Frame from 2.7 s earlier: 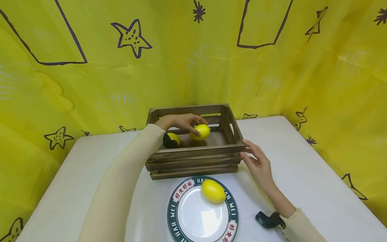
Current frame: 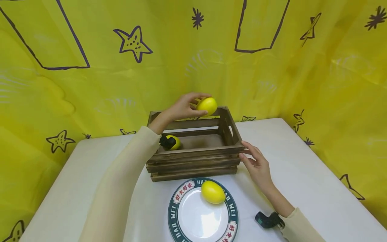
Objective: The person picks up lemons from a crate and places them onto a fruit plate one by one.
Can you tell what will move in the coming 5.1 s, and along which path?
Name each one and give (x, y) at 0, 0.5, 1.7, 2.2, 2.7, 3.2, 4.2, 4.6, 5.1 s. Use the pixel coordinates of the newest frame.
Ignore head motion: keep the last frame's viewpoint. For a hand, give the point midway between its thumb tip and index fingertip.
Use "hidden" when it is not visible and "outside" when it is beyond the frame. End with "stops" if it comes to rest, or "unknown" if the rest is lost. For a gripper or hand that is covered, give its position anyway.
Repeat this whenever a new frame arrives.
yellow lemon: (207, 107) (203, 107) (181, 122) (176, 133) (177, 151) (180, 174) (191, 195) (188, 202) (188, 201)
left hand: (212, 105) (211, 104) (197, 117) (193, 125) (196, 137) (200, 153) (202, 184) (198, 193) (197, 195)

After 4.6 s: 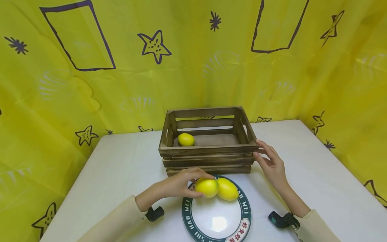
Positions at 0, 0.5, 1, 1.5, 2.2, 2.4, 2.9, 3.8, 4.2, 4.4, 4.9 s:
yellow lemon: (206, 188) (205, 189) (205, 191) (205, 191) (210, 213) stops
left hand: (212, 188) (211, 191) (212, 192) (210, 187) (200, 177) (197, 175) (184, 159) (183, 127) (185, 123) (186, 123) (193, 126)

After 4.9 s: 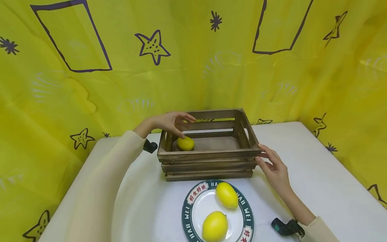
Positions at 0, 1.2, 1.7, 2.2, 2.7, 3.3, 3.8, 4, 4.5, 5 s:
yellow lemon: (186, 144) (186, 144) (185, 144) (185, 144) (189, 142) (194, 139) (199, 134) stops
left hand: (192, 129) (196, 141) (192, 145) (192, 145) (196, 143) (200, 140) (204, 136) stops

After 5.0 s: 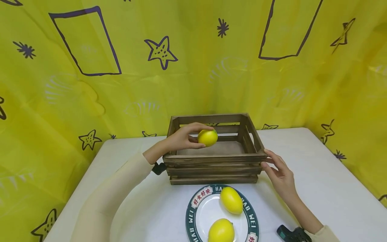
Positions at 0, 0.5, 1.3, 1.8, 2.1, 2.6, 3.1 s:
yellow lemon: (207, 138) (208, 139) (210, 142) (214, 161) (215, 179) (212, 195) (210, 206)
left hand: (211, 139) (211, 140) (212, 147) (215, 167) (217, 184) (215, 199) (216, 208)

